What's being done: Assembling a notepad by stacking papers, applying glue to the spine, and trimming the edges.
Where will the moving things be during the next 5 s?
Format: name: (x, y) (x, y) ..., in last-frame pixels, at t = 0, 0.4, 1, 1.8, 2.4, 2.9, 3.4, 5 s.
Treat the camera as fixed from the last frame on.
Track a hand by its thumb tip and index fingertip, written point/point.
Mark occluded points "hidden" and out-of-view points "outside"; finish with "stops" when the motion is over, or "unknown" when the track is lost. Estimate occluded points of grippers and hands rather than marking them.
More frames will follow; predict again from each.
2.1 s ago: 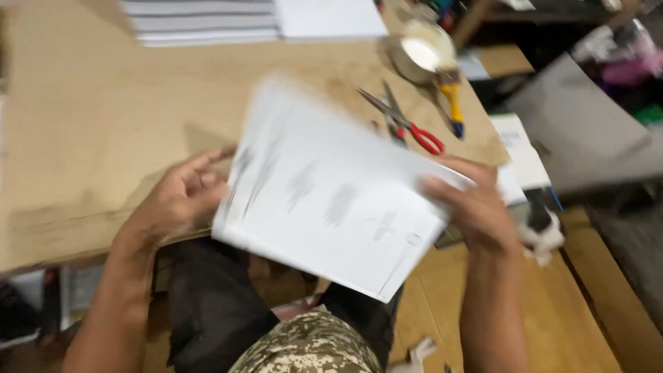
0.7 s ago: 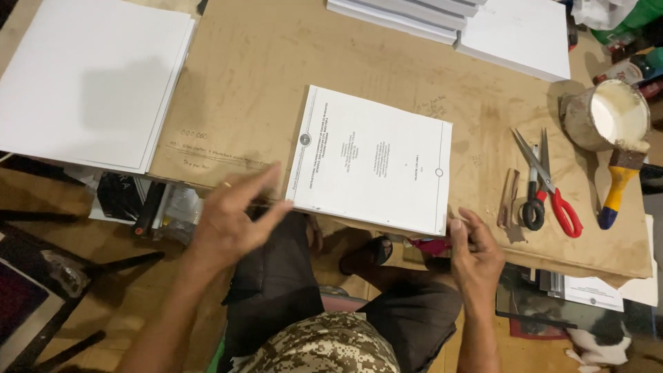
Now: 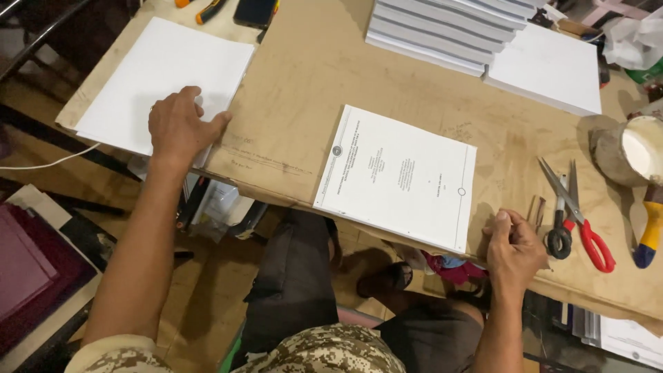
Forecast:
blank white folded sheet: hidden hidden (268, 73) (395, 238) (400, 237) (444, 269) (449, 260) hidden
blank white folded sheet: hidden hidden hidden hidden hidden (397, 232) (398, 165) (443, 222)
left hand: (227, 114)/(199, 99) (224, 121)/(188, 103) (238, 105)/(242, 97) (388, 317)/(375, 246) (410, 318)/(394, 254) (382, 268)/(386, 262) (365, 118)/(363, 121) (426, 176)/(426, 163)
right hand: (505, 215)/(500, 211) (507, 214)/(501, 211) (521, 227)/(517, 218) (387, 321)/(410, 253) (372, 323)/(431, 258) (437, 290)/(430, 277) (473, 293)/(464, 278) unknown

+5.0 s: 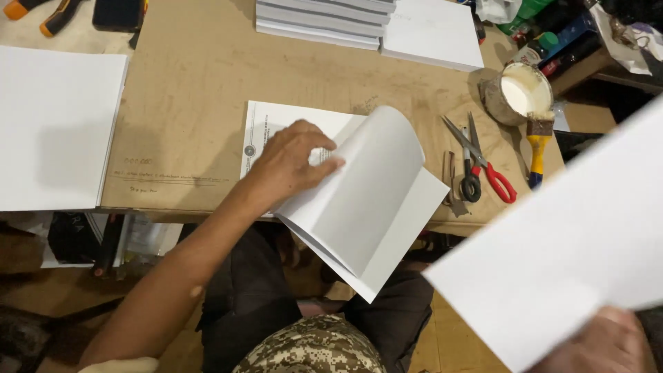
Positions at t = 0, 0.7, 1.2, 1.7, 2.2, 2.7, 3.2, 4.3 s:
blank white folded sheet: hidden (374, 207) (348, 125) (313, 154) stops
blank white folded sheet: (363, 202) (354, 285) (300, 206) hidden hidden hidden hidden hidden
left hand: (336, 162)/(335, 148) (341, 179)/(337, 183) (307, 187)/(282, 166) (257, 183)/(229, 159) (232, 222)/(233, 202) (235, 222)/(234, 199) (236, 212)/(229, 194) (238, 214)/(235, 195)

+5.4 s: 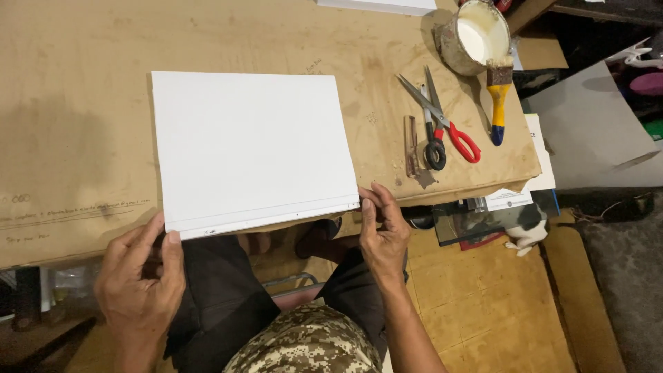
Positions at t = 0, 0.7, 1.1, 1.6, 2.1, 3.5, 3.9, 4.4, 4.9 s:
left hand: (173, 236)/(157, 216) (174, 250)/(162, 231) (173, 249)/(161, 231) (175, 247)/(162, 229) (171, 243)/(159, 228) (176, 256)/(162, 237) (178, 263)/(168, 239) (175, 262)/(170, 236) (177, 258)/(172, 235)
right hand: (366, 204)/(371, 185) (366, 208)/(373, 191) (365, 207)/(370, 191) (366, 206)/(371, 190) (366, 207)/(373, 189) (367, 207)/(370, 194) (369, 209)/(371, 197) stops

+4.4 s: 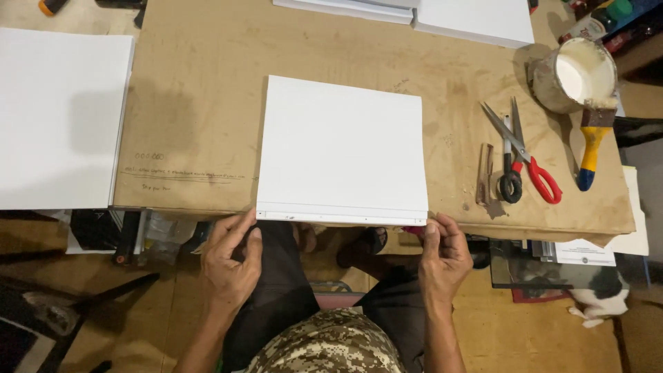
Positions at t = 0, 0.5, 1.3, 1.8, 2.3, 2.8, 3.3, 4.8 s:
yellow-handled glue brush: (593, 146) (593, 146) (593, 146) (594, 138) (640, 53) outside outside (474, 234)
left hand: (254, 233)/(255, 210) (256, 231)/(256, 209) (268, 186)/(259, 161) (356, 198)/(358, 156) (369, 203)/(371, 141) (372, 197)/(370, 139) (359, 204)/(363, 145) (346, 183)/(357, 145)
right hand: (433, 226)/(437, 217) (434, 226)/(437, 217) (475, 217)/(478, 208) (613, 131)/(595, 133) (623, 54)/(645, 58) (650, 59)/(662, 70) (639, 102)/(653, 115) (441, 230)/(454, 227)

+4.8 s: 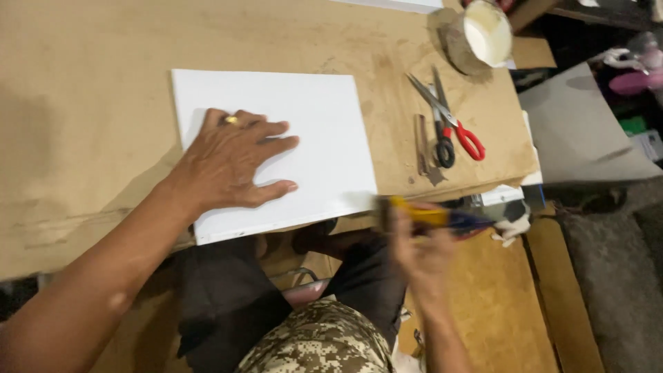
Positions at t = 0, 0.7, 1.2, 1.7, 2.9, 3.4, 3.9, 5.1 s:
blank white folded sheet: (275, 151) (275, 151) (275, 151) (275, 151) (275, 151) (275, 151) (275, 151) (290, 150)
yellow-handled glue brush: (427, 216) (218, 288) (201, 291) (187, 305) (464, 233) (194, 297) (513, 153) (507, 109)
left hand: (293, 189)/(296, 143) (288, 188)/(293, 149) (290, 189)/(294, 151) (290, 190)/(293, 152) (294, 191)/(296, 145) (287, 173)/(293, 147) (283, 163)/(284, 137) (275, 161)/(265, 141)
right hand: (395, 216)/(406, 211) (215, 290)/(219, 272) (195, 292)/(199, 273) (185, 304)/(191, 286) (434, 220)/(444, 215) (183, 300)/(189, 281) (515, 148)/(502, 147) (364, 97)/(369, 71)

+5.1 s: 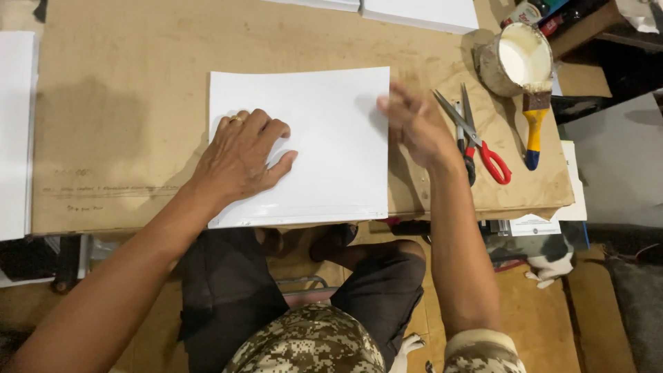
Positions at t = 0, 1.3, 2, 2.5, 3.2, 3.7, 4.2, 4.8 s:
blank white folded sheet: (300, 147) (422, 71) (428, 62) (397, 71) (511, 172) (423, 104) (329, 123) (318, 147)
blank white folded sheet: hidden (301, 153) outside outside stops
left hand: (288, 157)/(282, 138) (251, 142)/(222, 73) outside outside (351, 207)/(358, 214) (235, 261)/(206, 180) (240, 239)/(204, 198) (235, 239)/(211, 209)
right hand: (377, 103)/(388, 80) (434, 137)/(430, 114) (430, 135)/(430, 124) (434, 136)/(431, 114) (490, 188)/(544, 168) (443, 163)/(434, 149) (389, 154)/(384, 147) (382, 168)/(381, 167)

